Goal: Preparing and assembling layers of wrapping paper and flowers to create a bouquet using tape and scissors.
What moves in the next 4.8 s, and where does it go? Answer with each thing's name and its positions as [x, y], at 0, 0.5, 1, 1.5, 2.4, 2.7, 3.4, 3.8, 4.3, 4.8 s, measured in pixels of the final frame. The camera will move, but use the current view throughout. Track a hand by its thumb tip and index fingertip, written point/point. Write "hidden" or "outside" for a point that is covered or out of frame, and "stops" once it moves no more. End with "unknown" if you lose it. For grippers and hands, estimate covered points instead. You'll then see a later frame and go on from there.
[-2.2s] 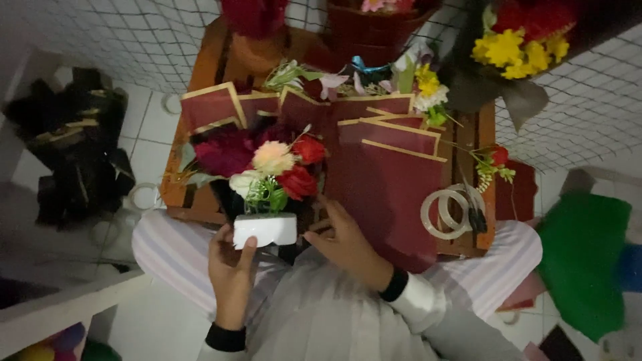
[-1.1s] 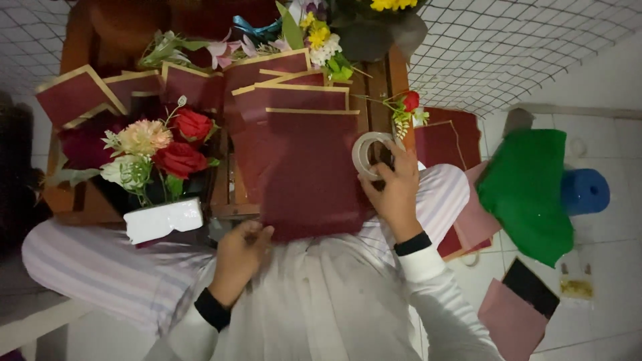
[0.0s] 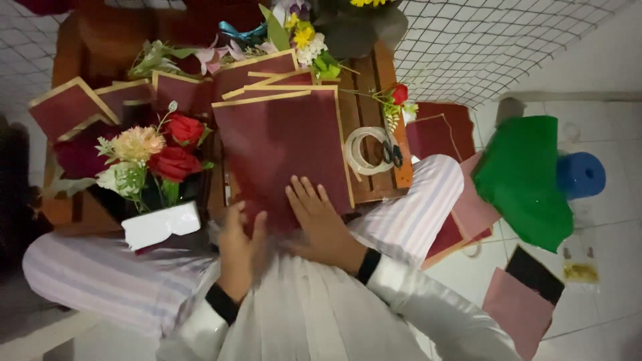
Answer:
maroon wrapping paper sheet with gold edge: [286, 163] [293, 154] [291, 151] [284, 170] [193, 124] [184, 122] [298, 153] [303, 169] [297, 165] [295, 159]
left hand: [263, 213]/[244, 205] [303, 216]/[306, 183] [315, 206]/[309, 183] [219, 162]/[233, 148] [202, 160]/[204, 145] [189, 152]/[195, 136] [278, 191]/[249, 170] [282, 193]/[258, 176] [282, 189]/[273, 171] [303, 203]/[298, 180]
right hand: [284, 245]/[286, 186] [317, 219]/[314, 186] [316, 180]/[317, 188] [340, 199]/[327, 174] [257, 204]/[237, 153] [253, 196]/[223, 156] [346, 148]/[354, 149] [377, 203]/[367, 207] [319, 212]/[330, 175] [331, 195]/[332, 161]

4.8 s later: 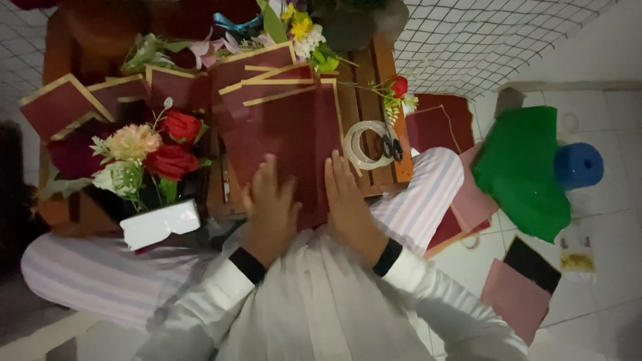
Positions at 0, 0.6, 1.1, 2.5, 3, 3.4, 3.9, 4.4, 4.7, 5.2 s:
thin clear tape roll: [366, 145] [366, 145] [366, 145] [366, 145] [366, 145] [366, 145] [366, 145] [366, 145] [366, 145] [341, 153]
left hand: [298, 201]/[293, 177] [289, 201]/[286, 177] [294, 212]/[294, 188] [274, 115]/[265, 111] [264, 113]/[261, 120] [259, 114]/[258, 117] [256, 115]/[244, 103] [305, 203]/[315, 191] [304, 209]/[315, 198] [302, 213]/[312, 197]
right hand: [327, 191]/[327, 157] [323, 212]/[299, 175] [300, 200]/[296, 166] [311, 225]/[298, 180] [328, 212]/[309, 182] [338, 205]/[322, 184] [338, 207]/[318, 185] [328, 216]/[321, 182] [349, 184]/[350, 161] [354, 167]/[360, 161]

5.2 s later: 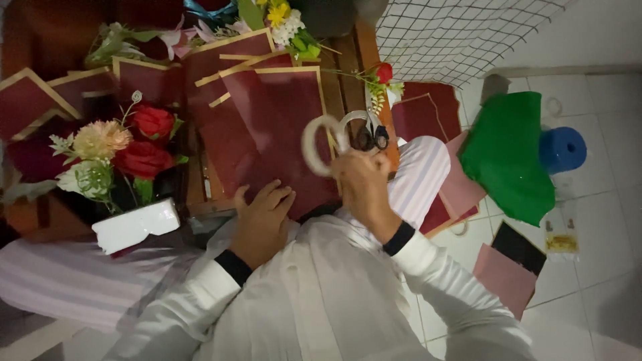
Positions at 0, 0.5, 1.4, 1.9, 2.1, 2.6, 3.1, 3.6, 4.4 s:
maroon wrapping paper sheet with gold edge: [276, 142] [275, 145] [272, 150] [263, 146] [262, 147] [265, 143] [264, 142] [271, 150] [268, 156]
thin clear tape roll: [325, 145] [335, 182] [320, 156] [295, 166] [293, 166] [293, 166] [293, 166] [337, 143] [281, 146]
whitish clear tape roll: [360, 131] [360, 131] hidden hidden hidden [374, 161] [343, 165] stops
black-handled scissors: [372, 128] [372, 128] [329, 143] [307, 132] [307, 133] [346, 130] [358, 132] [369, 147] [369, 147]
right hand: [339, 160]/[345, 154] [339, 194]/[333, 175] [345, 182]/[335, 164] [308, 186]/[322, 194] [326, 169]/[340, 163] [361, 136]/[370, 136] [308, 149]/[324, 155] [355, 140]/[358, 127] [299, 125]/[315, 133]

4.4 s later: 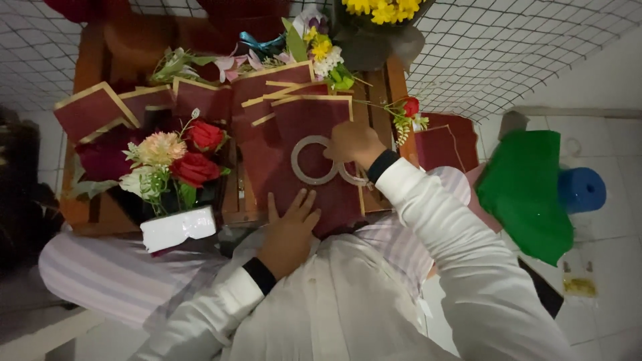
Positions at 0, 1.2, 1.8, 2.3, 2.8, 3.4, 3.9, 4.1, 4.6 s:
whitish clear tape roll: [356, 167] [353, 203] [334, 213] [326, 219] [323, 201] [316, 198] [311, 202] [309, 199] [304, 203]
left hand: [311, 229]/[319, 211] [365, 203]/[368, 209] [303, 197]/[314, 214] [313, 210]/[311, 230] [325, 229]/[332, 213] [336, 234]/[337, 208] [338, 236]/[335, 209] [332, 233]/[326, 206] [330, 235]/[324, 208]
right hand: [331, 143]/[345, 151] [371, 197]/[362, 178] [368, 218]/[353, 224] [340, 218]/[349, 233] [342, 212]/[343, 193] [340, 215]/[342, 202] [342, 221]/[339, 210] [338, 222]/[337, 218] [331, 225]/[333, 210]

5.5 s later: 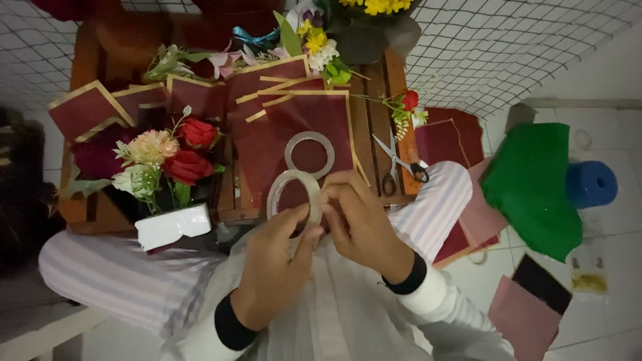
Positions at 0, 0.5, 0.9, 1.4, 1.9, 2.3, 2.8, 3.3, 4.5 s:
whitish clear tape roll: [294, 202] [305, 206] [307, 228] [304, 232] [302, 226] [303, 230] [302, 233] [303, 240] [244, 186]
black-handled scissors: [395, 160] [395, 160] [400, 159] [402, 161] [399, 216] [361, 220] [363, 219] [382, 169] [387, 172]
left hand: [318, 234]/[314, 207] [320, 222]/[327, 205] [311, 208]/[318, 202] [313, 217]/[316, 201] [304, 213]/[310, 194] [311, 221]/[317, 201] [311, 230]/[319, 193] [307, 240]/[317, 199] [288, 225]/[302, 209]
right hand: [325, 207]/[322, 198] [335, 199]/[331, 193] [398, 181]/[406, 163] [401, 185]/[406, 181] [420, 237]/[404, 211] [396, 243]/[377, 212] [394, 232]/[375, 208] [381, 183]/[377, 175] [293, 189]/[299, 190]

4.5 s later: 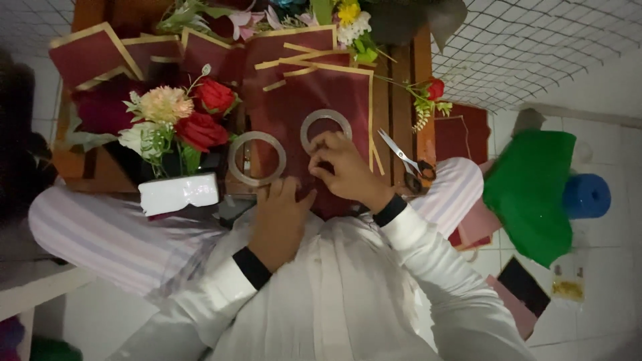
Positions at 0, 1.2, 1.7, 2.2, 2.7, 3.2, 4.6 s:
thin clear tape roll: [326, 131] [326, 131] [326, 131] [336, 126] [408, 139] stops
left hand: [298, 205]/[315, 190] [311, 207]/[316, 198] [302, 213]/[313, 196] [308, 216]/[316, 193] [307, 218]/[314, 190] [307, 215]/[316, 183] [315, 231]/[330, 201]
right hand: [308, 167]/[314, 170] [308, 162]/[307, 154] [305, 171]/[312, 141] [315, 145]/[318, 124] [387, 157]/[391, 150] [338, 182]/[344, 171] [324, 180]/[333, 138]

